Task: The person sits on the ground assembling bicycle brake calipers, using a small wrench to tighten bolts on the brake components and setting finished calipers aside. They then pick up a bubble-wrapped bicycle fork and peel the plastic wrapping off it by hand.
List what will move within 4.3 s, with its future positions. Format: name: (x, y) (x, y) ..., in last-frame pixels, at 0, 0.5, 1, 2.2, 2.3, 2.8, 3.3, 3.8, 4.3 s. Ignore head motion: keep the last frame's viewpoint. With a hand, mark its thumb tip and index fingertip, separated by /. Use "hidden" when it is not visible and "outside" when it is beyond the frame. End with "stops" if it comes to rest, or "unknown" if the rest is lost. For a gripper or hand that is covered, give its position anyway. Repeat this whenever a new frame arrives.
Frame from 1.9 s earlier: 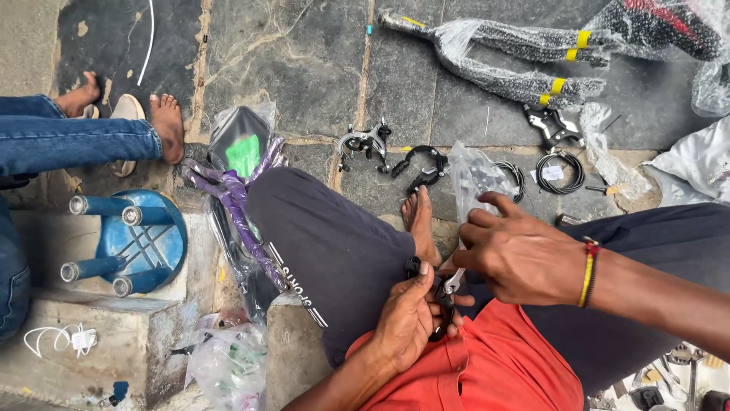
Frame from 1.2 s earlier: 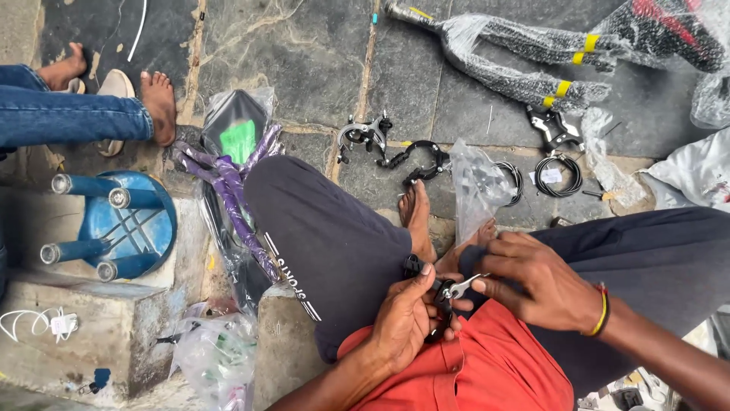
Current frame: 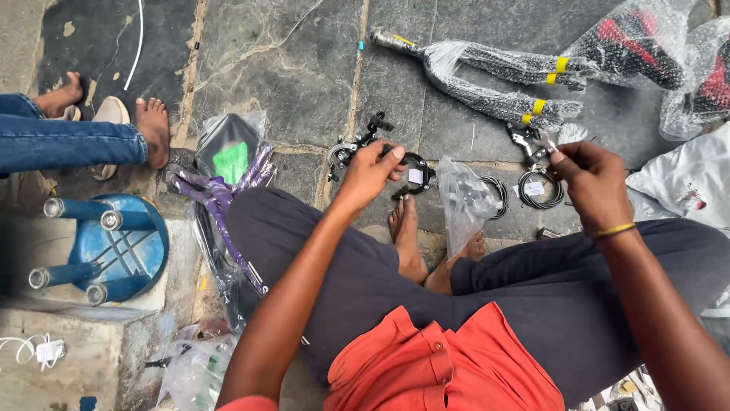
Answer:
small silver wrench: (551, 148) (584, 139) (559, 147) (467, 162) (474, 159) (465, 193) (486, 208) (467, 205) (479, 204)
black and silver brake caliper: (372, 135) (360, 190) stops
black brake caliper: (414, 175) (415, 164) (410, 167) (434, 183) (426, 190) (398, 177) (410, 200) (399, 191) (406, 193)
left hand: (399, 151)/(403, 156) (405, 168)/(404, 152) (404, 167)/(399, 150) (411, 174)/(433, 172) (399, 180)/(435, 174) (393, 201)/(427, 173) (407, 222)/(447, 190) (394, 198)/(436, 187) (397, 199)/(438, 193)
right hand: (554, 153)/(551, 154) (587, 139)/(580, 138) (564, 147)/(556, 146) (475, 159)/(465, 163) (477, 162)/(469, 167) (471, 202)/(462, 208) (505, 220)/(486, 201) (465, 213)/(479, 198) (464, 212)/(477, 198)

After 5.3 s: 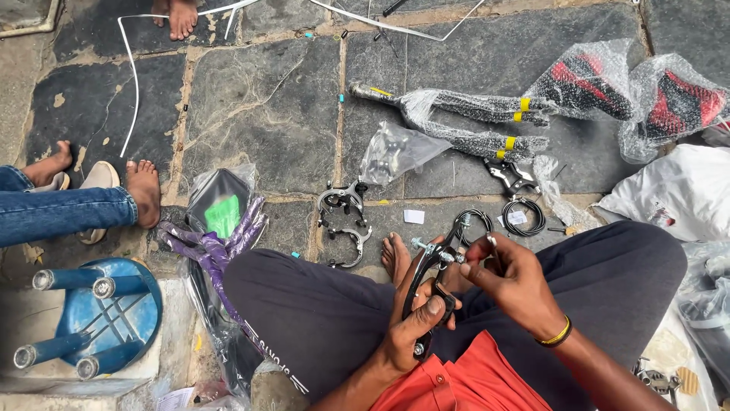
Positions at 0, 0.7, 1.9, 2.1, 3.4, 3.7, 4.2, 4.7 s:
small silver wrench: (490, 242) (515, 170) hidden hidden (489, 269) (457, 283) (426, 245) (437, 265)
black brake caliper: (431, 285) (422, 293) (421, 295) (425, 296) (438, 300) (404, 276) (405, 300) (410, 292)
left hand: (437, 294)/(435, 243) (421, 316)/(427, 257) (436, 298)/(445, 262) (446, 305)/(456, 277) (443, 345)/(442, 250) (440, 359)/(385, 241) (398, 273)/(433, 289) (392, 262)/(388, 234)
right hand: (466, 264)/(474, 264) (491, 176)/(493, 182) (520, 238)/(511, 226) (495, 260)/(470, 247) (507, 253)/(510, 242) (470, 237)/(449, 264) (413, 283)/(414, 282) (443, 278)/(437, 270)

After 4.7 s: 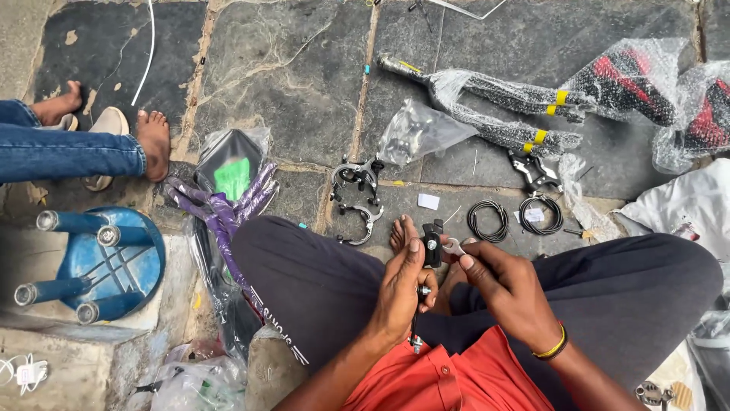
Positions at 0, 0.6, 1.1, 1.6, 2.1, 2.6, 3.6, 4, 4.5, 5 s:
small silver wrench: (457, 250) (453, 292) (436, 305) (436, 318) (457, 302) (458, 313) (455, 313) (465, 312) (459, 319) (458, 319)
black brake caliper: (427, 274) (417, 276) (435, 332) (422, 348) (422, 332) (427, 332) (426, 338) stops
left hand: (412, 241)/(409, 212) (450, 303)/(451, 286) (463, 366)/(465, 342) (445, 345)/(448, 328) (405, 288)/(438, 303) (412, 291)/(437, 312) (414, 294)/(441, 315) (415, 298)/(443, 317) (415, 301)/(442, 320) (419, 299)/(452, 323)
right hand: (462, 263)/(456, 255) (469, 283)/(469, 281) (447, 323)/(449, 295) (462, 337)/(455, 316) (446, 321)/(443, 307) (457, 328)/(453, 306) (468, 310)/(461, 312) (491, 308)/(471, 296) (491, 314)/(468, 307) (478, 317)/(474, 314)

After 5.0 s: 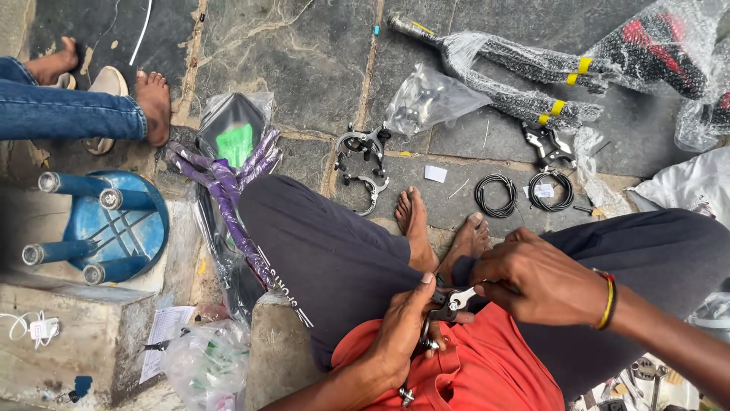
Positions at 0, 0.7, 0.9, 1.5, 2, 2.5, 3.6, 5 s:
small silver wrench: (464, 297) (458, 301) (467, 298) (486, 280) (443, 290) (438, 298) hidden (457, 288)
black brake caliper: (431, 320) (430, 318) (434, 322) (410, 317) (419, 314) (420, 315) (418, 313) (433, 305)
left hand: (424, 275)/(458, 300) (416, 270)/(446, 294) (424, 275)/(453, 302) (390, 269)/(427, 286) (388, 289)/(387, 266) (411, 270)/(431, 288) (405, 271)/(426, 283) (409, 263)/(443, 287)
right hand: (485, 295)/(480, 292) (473, 310)/(472, 315) (479, 300)/(486, 296) (495, 293)/(493, 305) (420, 309)/(423, 312) (449, 305)/(451, 324) (436, 296)/(427, 280) (451, 302)/(450, 281)

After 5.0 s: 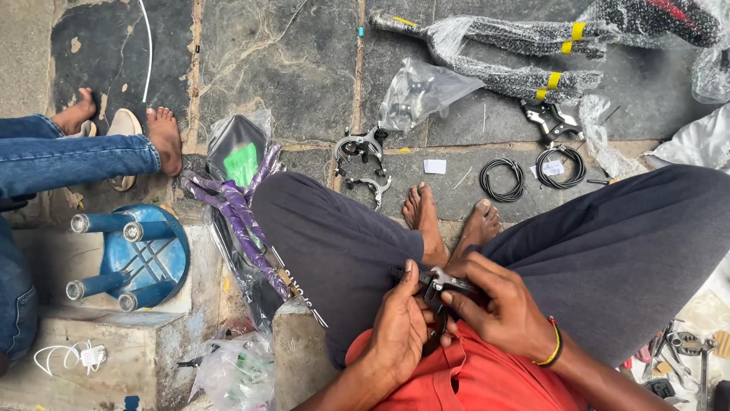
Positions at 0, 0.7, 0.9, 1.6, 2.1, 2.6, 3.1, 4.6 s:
small silver wrench: (454, 283) (466, 266) (453, 283) (442, 287) (448, 287) (454, 293) (451, 296) (459, 309)
black brake caliper: (433, 303) (431, 298) (431, 302) (430, 309) (437, 310) (425, 312) (434, 316) (415, 329)
left hand: (405, 262)/(443, 283) (400, 266)/(443, 277) (400, 269)/(445, 282) (404, 266)/(441, 287) (411, 264)/(444, 287) (409, 274)/(446, 287) (416, 275)/(448, 298) (410, 283)/(441, 300)
right hand: (450, 298)/(446, 277) (476, 278)/(468, 267) (467, 293)/(461, 286) (437, 303)/(442, 281) (495, 276)/(450, 260) (474, 294)/(472, 280) (495, 294)/(465, 278) (456, 312)/(470, 298)

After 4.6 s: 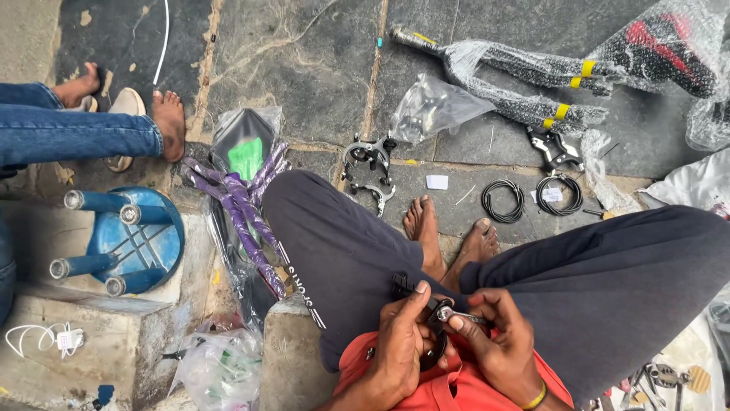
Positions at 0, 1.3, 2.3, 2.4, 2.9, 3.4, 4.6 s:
small silver wrench: (461, 316) hidden hidden hidden (590, 200) stops
black brake caliper: (435, 323) (367, 199) (352, 204) stops
clear plastic bag of parts: (432, 108) (432, 108) (458, 90) (462, 90) (523, 127) (511, 141) (506, 138)
left hand: (418, 286)/(445, 305) (366, 203)/(372, 184) (421, 79)/(433, 73) (428, 77)/(441, 68) (471, 148)/(457, 131) (449, 154)/(445, 160) (452, 143)/(443, 125)

